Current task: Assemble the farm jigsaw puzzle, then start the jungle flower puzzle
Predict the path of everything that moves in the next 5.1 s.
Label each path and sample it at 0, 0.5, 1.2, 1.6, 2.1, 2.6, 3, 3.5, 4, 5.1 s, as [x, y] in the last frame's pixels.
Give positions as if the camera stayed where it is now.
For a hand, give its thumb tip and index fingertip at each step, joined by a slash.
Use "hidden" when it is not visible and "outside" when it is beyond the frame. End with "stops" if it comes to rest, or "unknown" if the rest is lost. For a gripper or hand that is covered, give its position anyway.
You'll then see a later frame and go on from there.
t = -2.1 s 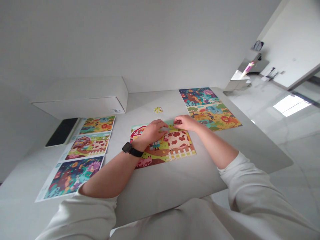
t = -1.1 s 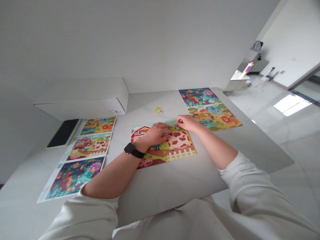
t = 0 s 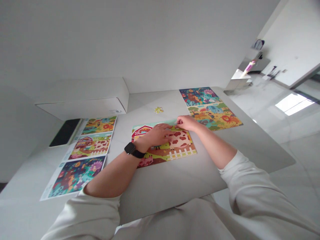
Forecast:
yellow-green puzzle piece: [159, 110] [159, 110] [159, 110] [159, 110] [159, 110] [159, 111] [166, 118] [162, 123] [165, 124] [163, 128]
left hand: [170, 138]/[176, 134] [162, 129]/[166, 123] [149, 125]/[153, 120] [106, 87]/[111, 98] [80, 86]/[86, 99] [85, 84]/[91, 97] [143, 102]/[141, 107] [159, 121]/[157, 123] [163, 126]/[161, 130] [157, 128]/[159, 125]
right hand: [177, 127]/[177, 125] [177, 130]/[178, 125] [178, 128]/[179, 124] [175, 115]/[175, 113] [162, 113]/[161, 108] [163, 112]/[163, 109] [167, 119]/[171, 115] [163, 126]/[168, 123] [166, 121]/[168, 119] [167, 127]/[167, 125]

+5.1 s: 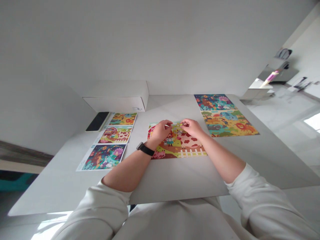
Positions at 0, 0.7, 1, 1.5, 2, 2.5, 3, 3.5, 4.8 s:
farm jigsaw puzzle: [177, 141] [177, 141] [177, 141] [177, 141] [177, 141] [177, 141] [177, 141] [174, 140] [174, 134]
left hand: [171, 127]/[173, 125] [174, 132]/[175, 127] [174, 132]/[174, 128] [173, 131]/[174, 128] [174, 132]/[175, 128] [177, 135]/[180, 129] [176, 134]/[177, 126] [165, 135]/[165, 127] [163, 150]/[165, 138]
right hand: [180, 127]/[180, 125] [180, 129]/[178, 128] [180, 129]/[179, 127] [181, 130]/[179, 127] [182, 131]/[180, 130] [181, 136]/[178, 131] [180, 134]/[181, 126] [179, 133]/[180, 124] [186, 149]/[181, 141]

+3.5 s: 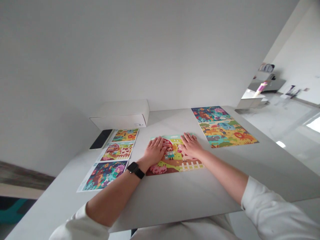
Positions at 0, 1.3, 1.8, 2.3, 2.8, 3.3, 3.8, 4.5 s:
farm jigsaw puzzle: [175, 153] [175, 147] [178, 129] [180, 126] stops
left hand: [166, 149]/[165, 140] [165, 165]/[166, 152] [169, 140]/[170, 135] [172, 136]/[173, 133] [173, 133]/[173, 131] [173, 135]/[174, 140] [177, 148]/[172, 155] [177, 146]/[170, 156]
right hand: [180, 145]/[180, 137] [187, 162]/[182, 154] [188, 139]/[184, 134] [191, 134]/[188, 130] [192, 132]/[188, 128] [180, 142]/[178, 144] [178, 151]/[181, 155] [179, 149]/[183, 153]

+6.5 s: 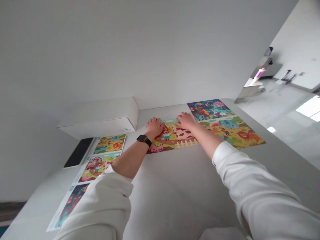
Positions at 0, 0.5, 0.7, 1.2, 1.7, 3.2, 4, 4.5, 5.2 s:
farm jigsaw puzzle: [171, 135] [173, 161] [173, 162] [173, 164] [173, 166] [164, 168] stops
left hand: [164, 123]/[161, 120] [159, 142]/[157, 140] [158, 141]/[156, 141] [154, 139]/[152, 141] [153, 139]/[152, 142] [156, 162]/[158, 154] [162, 158]/[161, 150] [159, 153]/[158, 150] [155, 141]/[151, 144]
right hand: [175, 123]/[178, 119] [176, 142]/[178, 136] [176, 140]/[178, 136] [177, 135]/[180, 136] [179, 132]/[186, 132] [176, 134]/[180, 139] [176, 157]/[171, 148] [174, 156]/[167, 147] [164, 143]/[169, 142]

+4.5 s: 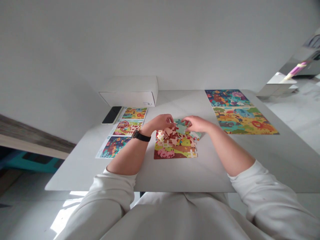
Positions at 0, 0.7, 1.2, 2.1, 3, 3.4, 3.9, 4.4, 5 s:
left hand: [174, 125]/[172, 124] [171, 117]/[166, 120] [174, 119]/[169, 124] [173, 131]/[173, 125] [172, 143]/[172, 141] [170, 138]/[172, 136] [166, 134]/[164, 123] [164, 125]/[162, 120] [166, 123]/[163, 118]
right hand: [186, 131]/[181, 123] [178, 120]/[182, 121] [176, 127]/[183, 126] [183, 130]/[181, 127] [184, 146]/[182, 141] [190, 141]/[184, 139] [186, 139]/[184, 130] [182, 144]/[179, 134] [184, 143]/[181, 133]

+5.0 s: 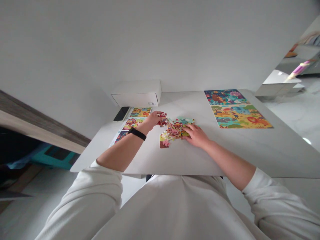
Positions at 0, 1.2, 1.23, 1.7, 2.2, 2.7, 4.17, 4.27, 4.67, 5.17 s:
left hand: [167, 119]/[165, 115] [166, 146]/[168, 128] [166, 146]/[168, 128] [164, 140]/[166, 127] [164, 128]/[164, 120] [176, 129]/[174, 120] [181, 128]/[179, 123] [181, 129]/[180, 124] [176, 120]/[174, 117] [171, 120]/[168, 121]
right hand: [183, 137]/[181, 129] [189, 132]/[187, 126] [189, 132]/[187, 126] [189, 133]/[185, 128] [187, 136]/[184, 130] [189, 133]/[188, 129] [190, 134]/[189, 131] [189, 135]/[189, 131] [191, 131]/[190, 127] [189, 137]/[183, 133]

